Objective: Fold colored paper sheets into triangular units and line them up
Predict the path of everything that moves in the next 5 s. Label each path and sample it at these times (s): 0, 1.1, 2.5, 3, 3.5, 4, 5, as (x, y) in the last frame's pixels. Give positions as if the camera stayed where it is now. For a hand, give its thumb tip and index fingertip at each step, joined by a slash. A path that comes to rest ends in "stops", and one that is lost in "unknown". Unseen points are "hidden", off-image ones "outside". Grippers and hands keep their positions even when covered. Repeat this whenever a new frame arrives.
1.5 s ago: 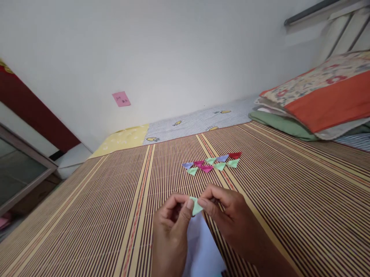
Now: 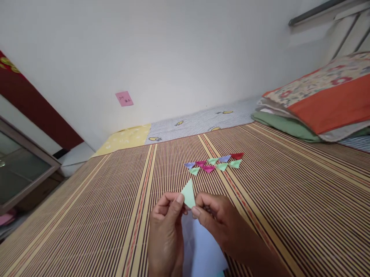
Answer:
light green folded paper: (188, 195) (194, 201) (196, 203) (194, 200) (202, 197) (199, 202) (192, 201)
left hand: (183, 195)/(182, 203) (188, 195)/(189, 202) (193, 205)/(194, 203) (201, 201)/(198, 201) (206, 201)/(205, 216) (192, 196)/(195, 214) (187, 196)/(187, 203)
right hand: (193, 209)/(205, 222) (198, 200)/(202, 210) (202, 203)/(196, 197) (199, 196)/(196, 198) (203, 193)/(204, 203) (199, 194)/(199, 205) (195, 208)/(208, 218)

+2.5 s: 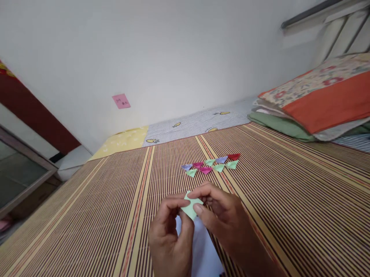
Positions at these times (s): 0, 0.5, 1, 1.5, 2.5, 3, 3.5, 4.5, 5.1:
light green folded paper: (191, 206) (189, 203) (197, 199) (195, 205) (187, 204) (183, 205) (191, 212) (183, 201) (185, 201)
left hand: (188, 208)/(189, 206) (196, 204)/(193, 204) (201, 204)/(201, 220) (188, 199)/(191, 217) (182, 199)/(183, 206) (178, 197)/(176, 206) (188, 199)/(183, 205) (181, 208)/(182, 203) (182, 203)/(181, 203)
right hand: (197, 206)/(191, 200) (194, 199)/(191, 201) (197, 196)/(199, 206) (194, 197)/(194, 208) (191, 211)/(203, 222) (190, 212)/(200, 226) (191, 205)/(198, 218) (189, 208)/(187, 203) (189, 199)/(190, 207)

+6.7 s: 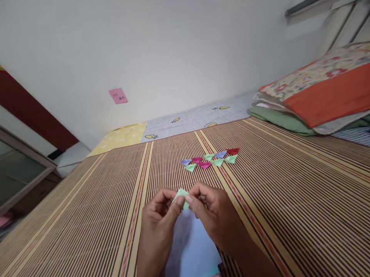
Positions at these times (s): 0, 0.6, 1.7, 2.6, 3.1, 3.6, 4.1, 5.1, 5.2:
light green folded paper: (182, 197) (185, 195) (188, 196) (187, 190) (186, 189) (185, 190) (185, 190) (187, 190) (188, 191)
left hand: (185, 195)/(183, 203) (186, 194)/(186, 205) (189, 198)/(186, 200) (187, 196)/(187, 197) (188, 195)/(185, 198) (182, 193)/(180, 195) (185, 193)/(182, 196) (186, 192)/(182, 191) (187, 192)/(186, 192)
right hand: (186, 194)/(190, 209) (190, 192)/(195, 206) (194, 196)/(198, 206) (192, 195)/(192, 197) (190, 193)/(192, 203) (191, 194)/(191, 199) (191, 193)/(194, 199) (193, 191)/(196, 195) (192, 192)/(196, 195)

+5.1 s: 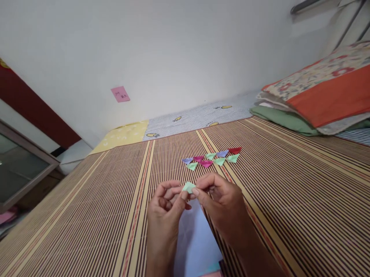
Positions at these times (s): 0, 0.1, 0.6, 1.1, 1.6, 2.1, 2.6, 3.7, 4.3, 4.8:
light green folded paper: (189, 188) (191, 188) (186, 190) (189, 188) (189, 186) (191, 192) (189, 188) (190, 199) (192, 194) (192, 194)
left hand: (188, 190)/(184, 189) (189, 190)/(188, 190) (187, 190)/(187, 199) (179, 183)/(190, 193) (187, 188)/(190, 200) (187, 199)/(187, 217) (183, 191)/(188, 202) (191, 199)/(190, 203) (187, 193)/(186, 196) (190, 195)/(189, 194)
right hand: (195, 189)/(198, 193) (195, 190)/(198, 193) (191, 189)/(195, 201) (194, 183)/(197, 196) (193, 186)/(197, 199) (193, 195)/(195, 214) (192, 191)/(195, 208) (197, 195)/(194, 205) (209, 190)/(206, 195) (205, 194)/(201, 197)

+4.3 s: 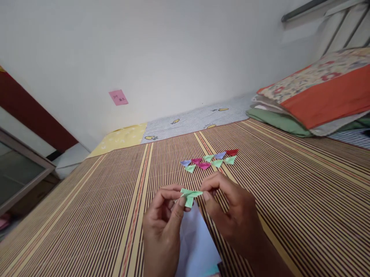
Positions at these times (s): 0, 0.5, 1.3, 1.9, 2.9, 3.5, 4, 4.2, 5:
light green folded paper: (190, 196) (189, 197) (192, 200) (193, 198) (191, 197) (186, 203) (184, 208) (186, 206) (196, 202)
left hand: (185, 196)/(184, 198) (188, 197)/(187, 197) (193, 199)/(191, 195) (188, 199)/(192, 205) (187, 200)/(187, 196) (178, 198)/(183, 203) (188, 210)/(193, 208) (189, 206)/(194, 212) (189, 202)/(198, 206)
right hand: (207, 192)/(203, 197) (203, 196)/(199, 200) (201, 198)/(196, 205) (198, 200)/(197, 209) (199, 198)/(196, 209) (197, 201)/(194, 213) (198, 202)/(192, 213) (199, 203)/(193, 210) (208, 200)/(201, 207)

